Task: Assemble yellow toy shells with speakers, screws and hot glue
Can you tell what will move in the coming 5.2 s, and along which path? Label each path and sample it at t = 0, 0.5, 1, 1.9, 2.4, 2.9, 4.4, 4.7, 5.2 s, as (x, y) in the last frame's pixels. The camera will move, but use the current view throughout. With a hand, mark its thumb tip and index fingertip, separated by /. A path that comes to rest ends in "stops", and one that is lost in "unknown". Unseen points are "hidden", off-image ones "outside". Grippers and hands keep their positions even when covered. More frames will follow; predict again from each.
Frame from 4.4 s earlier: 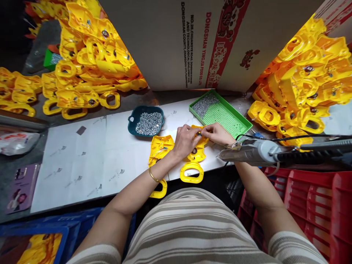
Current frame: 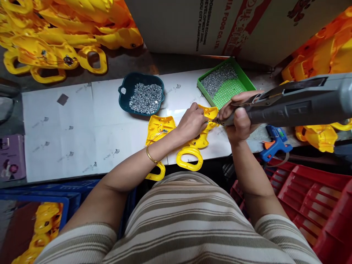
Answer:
yellow toy shell with loop handle: (158, 143) (158, 143) (158, 143) (174, 140) stops
gray electric screwdriver: (289, 106) hidden hidden (291, 136) (302, 154) (290, 154) (290, 167) (288, 166) (287, 166)
left hand: (206, 123)/(204, 125) (206, 123)/(205, 125) (206, 119)/(205, 120) (189, 127)/(188, 111) (153, 104)/(149, 96) (146, 97)/(148, 96) (199, 158)/(199, 154) (199, 158)/(201, 154) (202, 160)/(201, 150)

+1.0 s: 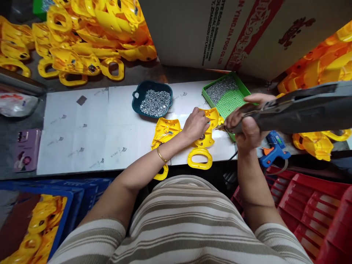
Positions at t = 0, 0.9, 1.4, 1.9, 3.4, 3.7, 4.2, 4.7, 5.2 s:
yellow toy shell with loop handle: (164, 144) (178, 140) stops
gray electric screwdriver: hidden (284, 140) (295, 157) (284, 157) (278, 168) (276, 168) (274, 167) (279, 141) (269, 131)
left hand: (209, 124)/(208, 125) (193, 130)/(193, 115) (161, 108)/(158, 101) (156, 102)/(157, 101) (201, 158)/(202, 155) (202, 158)/(203, 155) (204, 161)/(204, 152) (209, 171)/(209, 155) (207, 170)/(211, 154)

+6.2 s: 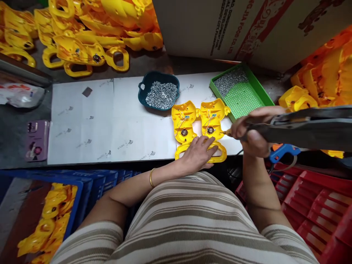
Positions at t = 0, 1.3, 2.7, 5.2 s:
gray electric screwdriver: (300, 130) (289, 150) (297, 144) (292, 138)
left hand: (215, 166)/(218, 150) (164, 94)/(165, 92) (207, 146)/(215, 134) (214, 167)/(223, 155)
right hand: (246, 130)/(249, 116) (254, 148)/(260, 135) (244, 145)/(243, 136) (246, 142)/(247, 126)

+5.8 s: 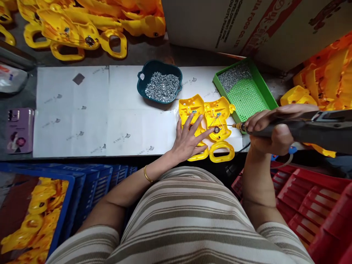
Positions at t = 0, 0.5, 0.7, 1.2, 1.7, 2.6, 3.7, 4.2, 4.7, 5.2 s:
yellow toy shell with side knob: (218, 128) (210, 132) stops
gray electric screwdriver: (308, 129) (290, 143) (283, 149) (279, 152) (269, 157) (263, 153) (251, 123) (256, 118) (260, 113) (279, 133)
left hand: (206, 147)/(212, 130) (174, 98)/(169, 89) (172, 96)/(167, 90) (178, 103)/(180, 103) (199, 148)/(199, 147) (199, 149)/(200, 146) (199, 144)/(187, 121) (200, 143)/(188, 120) (200, 139)/(188, 119) (175, 93)/(167, 88)

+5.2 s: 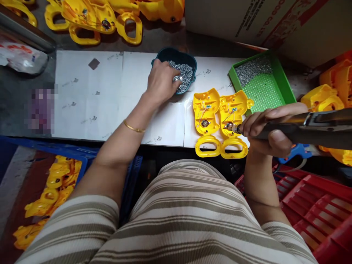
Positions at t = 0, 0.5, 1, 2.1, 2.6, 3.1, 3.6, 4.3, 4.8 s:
gray electric screwdriver: (308, 131) (299, 129) (305, 137) (302, 141) (300, 134) (291, 129) (291, 128) (272, 109) (269, 107)
left hand: (188, 84)/(180, 78) (184, 78)/(176, 76) (176, 75)/(177, 71) (210, 139)/(211, 132) (210, 143)/(211, 124) (208, 137)/(210, 135) (205, 136)/(200, 119) (209, 134)/(196, 112) (209, 135)/(195, 111)
right hand: (272, 134)/(274, 118) (263, 132)/(264, 118) (263, 140)/(263, 122) (258, 148)/(256, 132) (257, 142)/(253, 123) (246, 139)/(246, 122) (248, 136)/(247, 117) (217, 122)/(219, 108) (216, 122)/(219, 107)

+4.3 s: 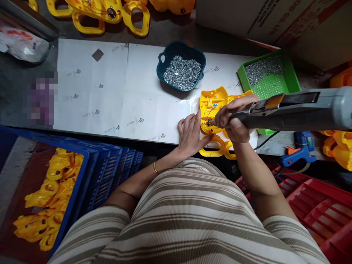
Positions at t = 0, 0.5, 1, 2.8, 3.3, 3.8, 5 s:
yellow toy shell with loop handle: (212, 121) (212, 121) (212, 121) (212, 121) (212, 122) (208, 118) (205, 100)
gray electric screwdriver: (291, 111) (290, 109) (301, 129) (280, 110) (253, 112) outside (308, 120)
blue hot glue gun: (300, 150) (300, 150) (300, 150) (300, 150) (300, 150) (300, 150) (317, 154)
left hand: (215, 134)/(202, 110) (214, 134)/(201, 109) (210, 135)/(211, 131) (211, 132)/(202, 113) (211, 132)/(206, 121) (204, 131)/(205, 111) (181, 122)/(197, 131)
right hand: (229, 122)/(231, 107) (227, 122)/(231, 106) (267, 140)/(261, 123) (218, 124)/(219, 116) (206, 131)/(211, 116) (328, 167)/(336, 155) (298, 151)/(306, 159)

